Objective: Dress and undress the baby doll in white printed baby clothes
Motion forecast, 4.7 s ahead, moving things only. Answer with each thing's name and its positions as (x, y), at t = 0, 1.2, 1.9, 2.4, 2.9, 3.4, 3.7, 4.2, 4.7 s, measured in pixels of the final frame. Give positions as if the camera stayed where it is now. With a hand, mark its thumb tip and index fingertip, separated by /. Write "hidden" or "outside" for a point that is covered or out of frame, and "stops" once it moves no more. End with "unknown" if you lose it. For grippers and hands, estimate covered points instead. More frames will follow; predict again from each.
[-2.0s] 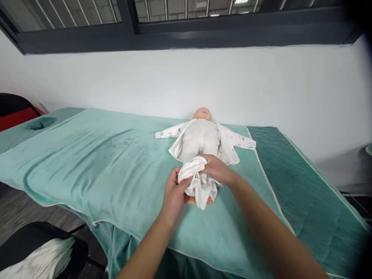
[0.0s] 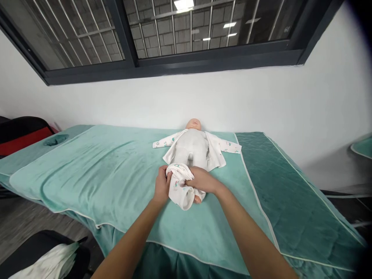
white printed baby pants: (182, 186) (183, 175) (188, 176) (185, 176) stops
left hand: (171, 171)/(170, 169) (175, 161)/(175, 157) (174, 160)/(175, 161) (161, 155)/(167, 157) (173, 154)/(172, 150) (161, 149)/(160, 147) (164, 150)/(162, 146) (171, 146)/(169, 148) (153, 148)/(154, 150)
right hand: (186, 183)/(182, 178) (187, 168)/(187, 165) (199, 148)/(202, 145) (204, 150)/(206, 156) (217, 161)/(221, 156) (220, 158)/(222, 157) (220, 161)/(224, 158) (223, 162)/(225, 159) (224, 162)/(226, 159)

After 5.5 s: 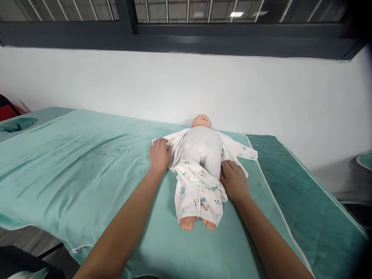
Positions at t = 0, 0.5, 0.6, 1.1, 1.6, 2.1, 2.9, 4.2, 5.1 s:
white printed baby pants: (199, 191) (199, 191) (199, 191) (198, 192) (198, 195) (199, 195) (202, 178) (199, 184) (197, 186)
left hand: (169, 147)/(169, 141) (173, 131)/(174, 130) (171, 133)/(172, 130) (185, 147)/(185, 147) (191, 168)/(191, 167) (186, 171)/(186, 171) (179, 147)/(176, 149) (185, 156)/(185, 154) (183, 154)/(183, 152)
right hand: (221, 169)/(220, 171) (220, 170)/(219, 171) (220, 169)/(218, 168) (216, 183)/(221, 186) (216, 188)/(219, 186) (217, 188)/(222, 193) (233, 170)/(234, 173) (220, 176)/(223, 182) (220, 185)/(221, 187)

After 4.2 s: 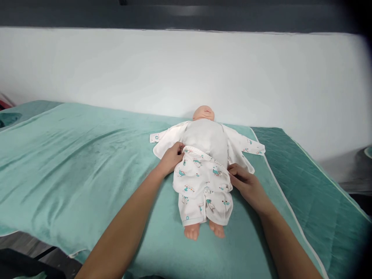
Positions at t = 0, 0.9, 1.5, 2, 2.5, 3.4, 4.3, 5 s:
left hand: (186, 153)/(186, 150) (184, 151)/(184, 148) (188, 154)/(188, 147) (192, 150)/(191, 141) (190, 159)/(193, 146) (191, 153)/(194, 144) (187, 146)/(189, 141) (195, 150)/(188, 150)
right hand: (227, 175)/(229, 182) (227, 186)/(228, 188) (228, 168)/(227, 167) (225, 147)/(226, 150) (227, 148)/(227, 153) (221, 156)/(223, 151) (222, 152)/(226, 147) (215, 157)/(221, 158)

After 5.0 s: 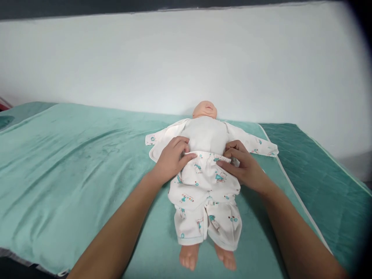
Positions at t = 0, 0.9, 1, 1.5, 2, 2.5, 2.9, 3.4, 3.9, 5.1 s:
white printed baby pants: (206, 195) (205, 183) (206, 184) (206, 185) (206, 184) (207, 183) (209, 182) (209, 184) (208, 184) (203, 187)
left hand: (195, 155)/(187, 154) (189, 133)/(184, 136) (187, 135)/(184, 138) (179, 142)/(178, 142) (184, 147)/(186, 145) (193, 146)/(195, 141) (192, 141)/(195, 138) (190, 145)/(192, 134) (188, 143)/(191, 137) (192, 136)/(190, 137)
right hand: (219, 163)/(227, 164) (221, 137)/(226, 143) (223, 142)/(226, 144) (225, 148)/(227, 142) (225, 150)/(229, 150) (221, 147)/(220, 140) (224, 146)/(220, 137) (223, 145)/(218, 137) (227, 143)/(221, 141) (219, 139)/(220, 138)

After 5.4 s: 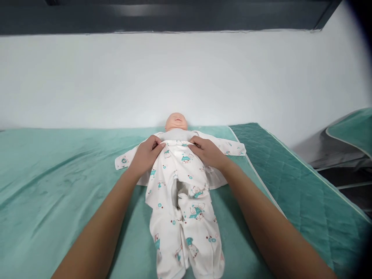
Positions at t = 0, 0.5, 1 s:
white printed baby pants: (181, 200) (183, 194) (187, 190)
left hand: (164, 144)/(161, 147) (166, 135)/(164, 138) (164, 132)/(164, 134)
right hand: (190, 145)/(194, 149) (187, 133)/(188, 137) (189, 131)/(191, 137)

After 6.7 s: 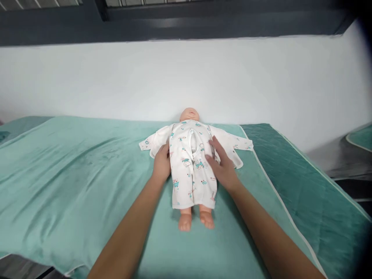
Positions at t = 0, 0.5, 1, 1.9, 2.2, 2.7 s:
left hand: (173, 152)/(176, 141) (170, 171)/(174, 164) (171, 163)/(172, 161) (167, 157)/(168, 155) stops
right hand: (206, 156)/(208, 142) (194, 209)/(192, 199) (179, 231)/(180, 226) (185, 220)/(178, 216) (182, 212)/(180, 216) (185, 222)/(178, 228)

